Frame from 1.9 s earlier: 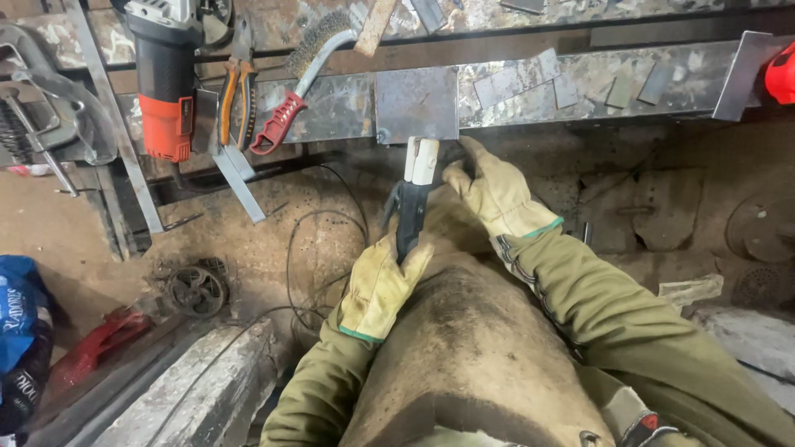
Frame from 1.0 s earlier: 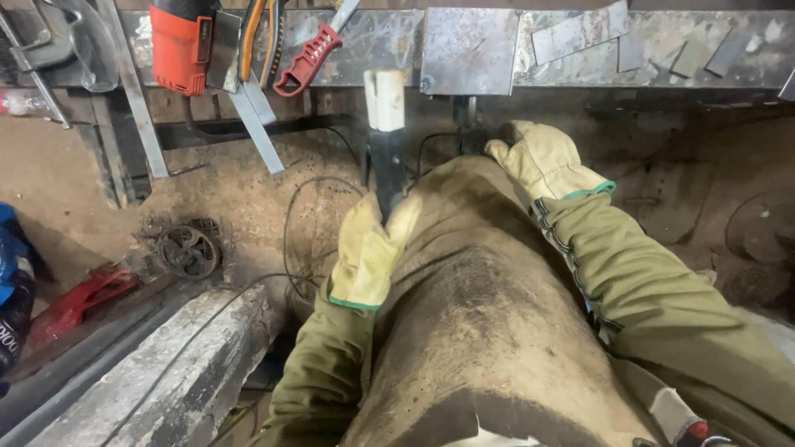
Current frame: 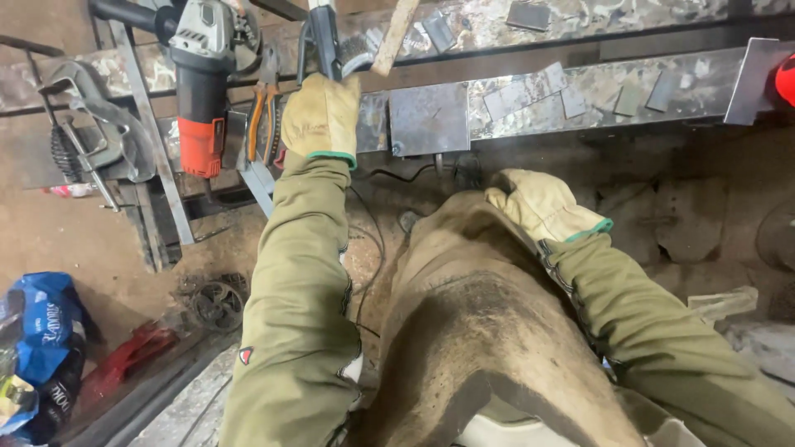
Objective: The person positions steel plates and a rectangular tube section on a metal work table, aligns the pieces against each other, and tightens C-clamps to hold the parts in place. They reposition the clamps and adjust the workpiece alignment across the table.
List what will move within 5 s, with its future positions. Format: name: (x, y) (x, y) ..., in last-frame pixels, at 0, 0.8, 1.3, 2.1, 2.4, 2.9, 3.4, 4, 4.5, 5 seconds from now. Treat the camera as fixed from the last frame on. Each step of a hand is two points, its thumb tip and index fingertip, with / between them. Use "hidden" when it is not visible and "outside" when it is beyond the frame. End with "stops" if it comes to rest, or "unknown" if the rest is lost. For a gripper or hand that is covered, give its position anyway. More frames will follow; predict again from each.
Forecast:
left hand: (347, 75)/(320, 97) (390, 169)/(381, 162) (388, 161)/(382, 152) (387, 150)/(394, 131) (382, 141)/(390, 131) (381, 138)/(395, 122) (385, 117)/(387, 101) (380, 126)/(389, 117) (366, 139)/(378, 102) (386, 137)/(394, 119)
right hand: (490, 194)/(497, 189) (469, 154)/(486, 146) (464, 155)/(477, 147) (467, 145)/(469, 121) (462, 139)/(465, 124) (488, 97)/(494, 115) (483, 105)/(476, 83) (458, 119)/(468, 109) (458, 113)/(466, 104) (468, 111)/(475, 102)

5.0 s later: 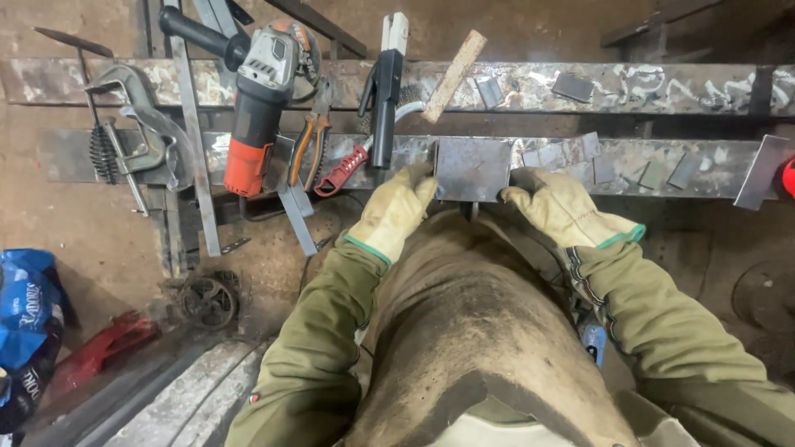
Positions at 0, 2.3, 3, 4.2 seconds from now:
left hand: (419, 195)/(427, 178) (436, 174)/(432, 157) (426, 180)/(426, 168) (429, 177)/(432, 172)
right hand: (507, 194)/(512, 184) (537, 168)/(524, 184) (515, 201)/(520, 196) (507, 200)/(505, 185)

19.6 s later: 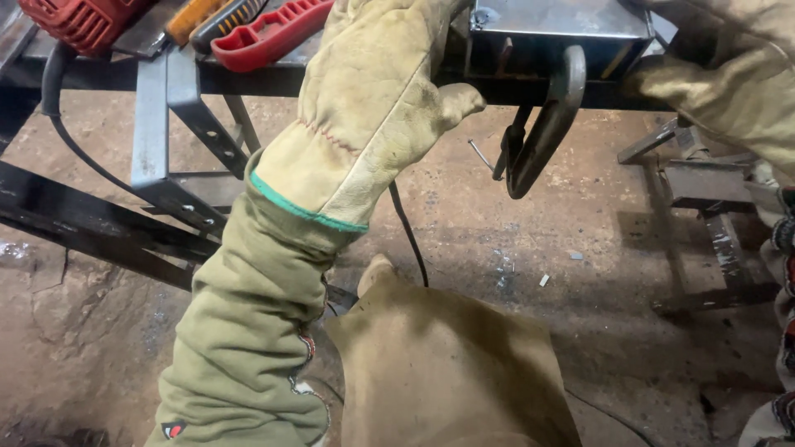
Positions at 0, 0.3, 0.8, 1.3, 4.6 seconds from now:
left hand: (480, 88)/outside (467, 83)/(450, 30) (450, 94)/(438, 32) (467, 74)/outside (573, 22)/outside

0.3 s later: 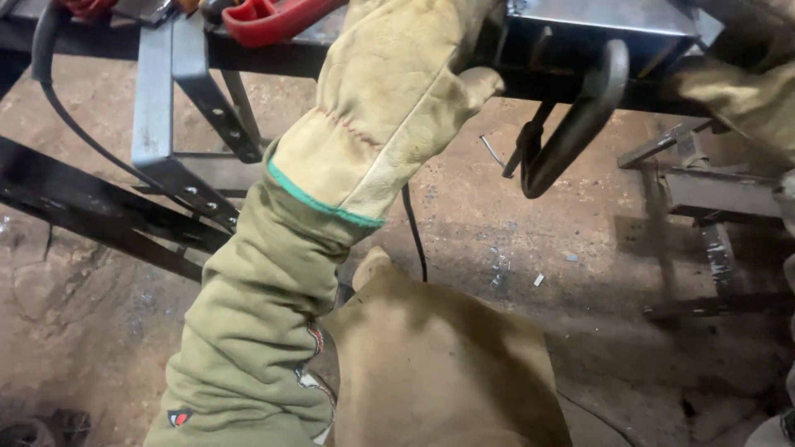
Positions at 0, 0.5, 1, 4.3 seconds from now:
left hand: (489, 81)/(475, 25) (471, 90)/(463, 27) (491, 70)/outside (604, 24)/outside

